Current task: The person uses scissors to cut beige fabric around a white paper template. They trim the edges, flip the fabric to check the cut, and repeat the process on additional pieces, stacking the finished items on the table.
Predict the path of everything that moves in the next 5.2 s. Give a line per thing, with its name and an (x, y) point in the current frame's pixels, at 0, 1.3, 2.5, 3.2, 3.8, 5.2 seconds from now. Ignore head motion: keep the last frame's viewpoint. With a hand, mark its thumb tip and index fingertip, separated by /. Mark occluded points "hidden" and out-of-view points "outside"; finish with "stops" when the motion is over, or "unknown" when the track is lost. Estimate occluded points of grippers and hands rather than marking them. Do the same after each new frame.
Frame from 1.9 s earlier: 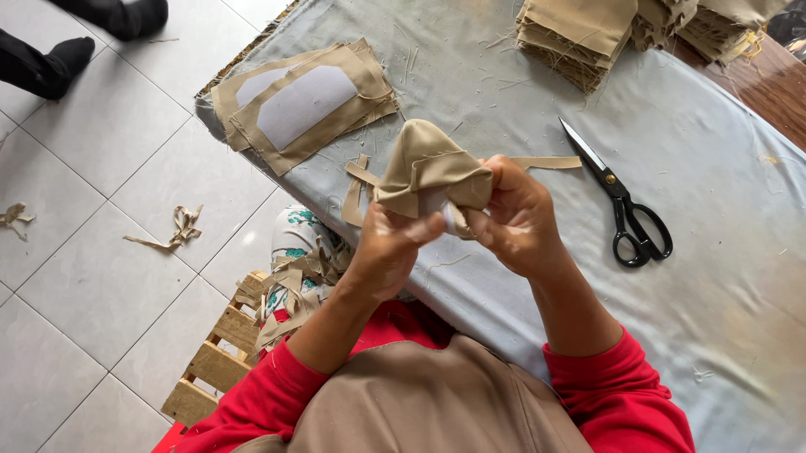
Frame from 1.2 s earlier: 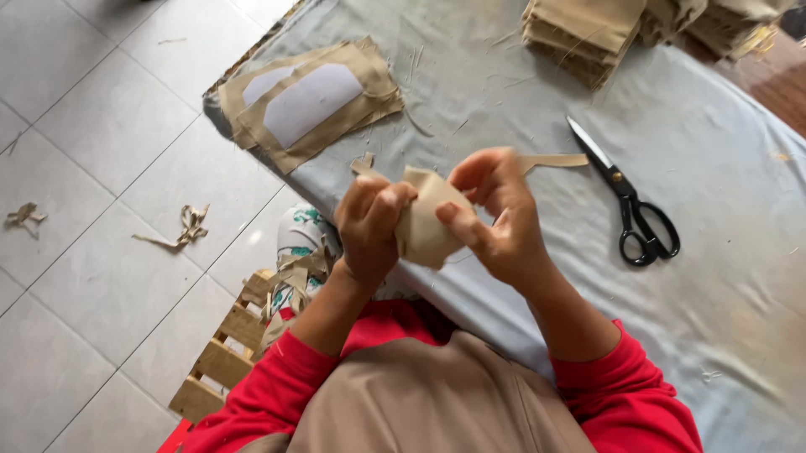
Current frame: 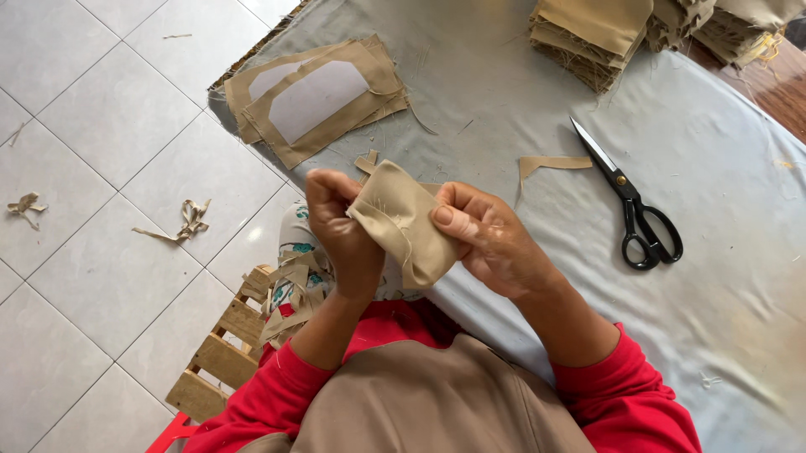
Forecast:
beige fabric pocket flap: (405, 224) (445, 212) (438, 231) (421, 230) (337, 157) (425, 177)
beige fabric scrap strip: (549, 164) (549, 164) (549, 164) (549, 164) (430, 190) hidden
left hand: (382, 183)/(353, 201) (390, 223)/(377, 227) (390, 208)/(394, 221) (391, 210)/(397, 197) (284, 150)/(291, 144) (389, 184)/(391, 158)
right hand: (438, 208)/(441, 218) (477, 180)/(481, 193) (476, 196)/(471, 199) (440, 202)/(436, 195) (477, 195)/(469, 189) (471, 175)/(468, 170)

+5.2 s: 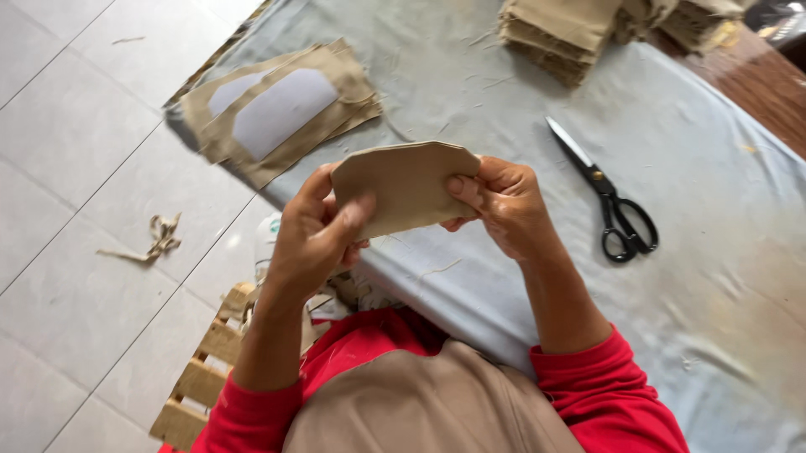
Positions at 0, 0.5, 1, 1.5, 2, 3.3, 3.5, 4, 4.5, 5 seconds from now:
beige fabric pocket flap: (405, 187) (515, 78) (567, 7) outside stops
beige fabric piece with white template: (286, 112) (286, 112) (286, 112) (294, 91) (291, 99) (314, 110) (300, 118) (381, 141) (333, 182) (422, 170)
left hand: (368, 199)/(369, 171) (460, 93)/(447, 66) (527, 12)/outside (362, 87)/(325, 45) (339, 101)/(300, 66) (334, 103)/(343, 84) (329, 104)/(328, 85) (245, 216)/(304, 155) (337, 192)/(345, 175) (452, 198)/(445, 174)
right hand: (451, 182)/(448, 177) (567, 98)/(576, 85) (590, 33)/(598, 24) outside (454, 112)/(451, 94) (401, 160)/(403, 119) (372, 110)/(382, 60) (432, 122)/(432, 118) (535, 184)/(544, 154) (605, 235)/(619, 223)

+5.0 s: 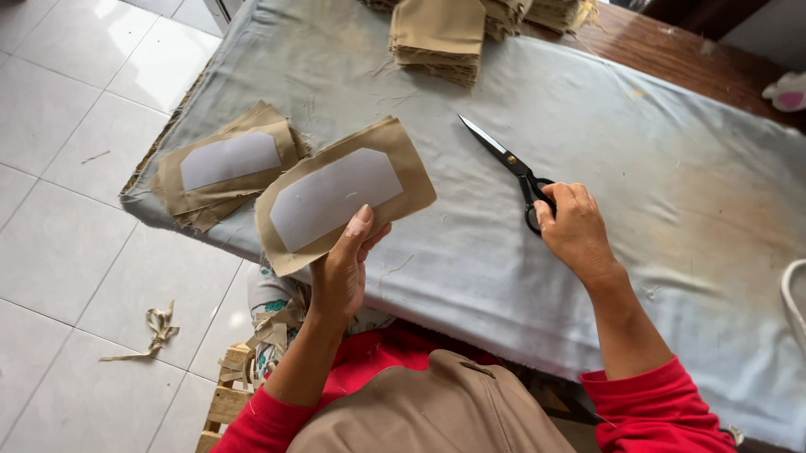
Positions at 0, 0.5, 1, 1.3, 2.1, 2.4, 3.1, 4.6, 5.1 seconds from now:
beige fabric piece with white template: (340, 196) (309, 181) (263, 161) (281, 175) (278, 191) (305, 196) (307, 195) (283, 186) (281, 189)
black tailor scissors: (521, 172) (482, 195) (418, 218) (418, 228) (418, 242) (420, 232) (421, 230) (420, 237) (422, 243)
left hand: (370, 210)/(363, 193) (336, 188)/(316, 172) (299, 156)/(269, 145) (322, 175)/(293, 161) (321, 187)/(278, 173) (346, 196)/(324, 179) (353, 196)/(330, 179) (335, 197)/(317, 181) (329, 209)/(312, 188)
right hand: (539, 204)/(547, 190) (501, 232)/(483, 222) (449, 279)/(425, 270) (447, 291)/(431, 279) (432, 290)/(443, 297) (432, 290)/(437, 289) (431, 283)/(441, 291) (437, 299)/(436, 294) (439, 299)/(439, 300)

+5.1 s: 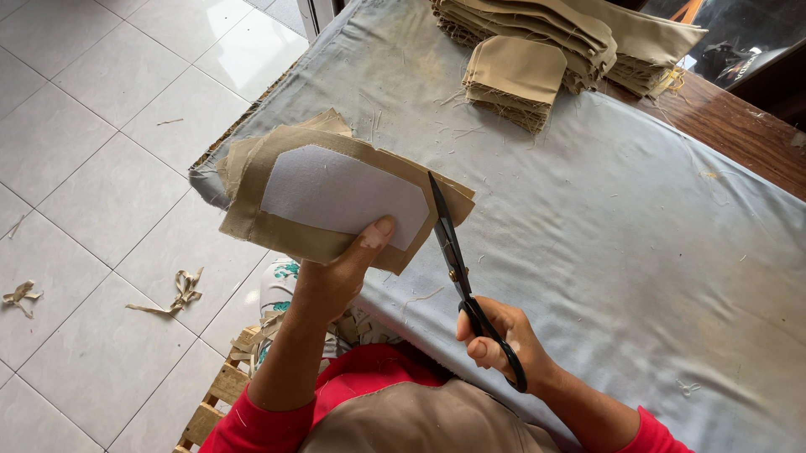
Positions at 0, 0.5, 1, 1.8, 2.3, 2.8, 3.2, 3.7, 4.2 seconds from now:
beige fabric piece with white template: (345, 198) (340, 193) (348, 195) (340, 200) (366, 212) (360, 200) (361, 186) (351, 194) (359, 209)
black tailor scissors: (462, 281) (457, 283) (453, 288) (451, 293) (452, 285) (453, 287) (435, 251) (428, 258) (428, 260)
left hand: (385, 228)/(372, 203) (380, 223)/(370, 197) (361, 219)/(358, 195) (355, 225)/(354, 197) (380, 231)/(382, 204) (364, 209)/(312, 158) (362, 199)/(317, 129) (351, 207)/(304, 137) (358, 221)/(321, 152)
right hand: (467, 343)/(464, 342) (457, 335)/(468, 349) (466, 360)/(457, 346) (452, 346)/(466, 359) (458, 348)/(460, 347) (460, 335)/(465, 351) (434, 308)/(434, 311) (418, 311)/(434, 326) (419, 316)/(431, 330)

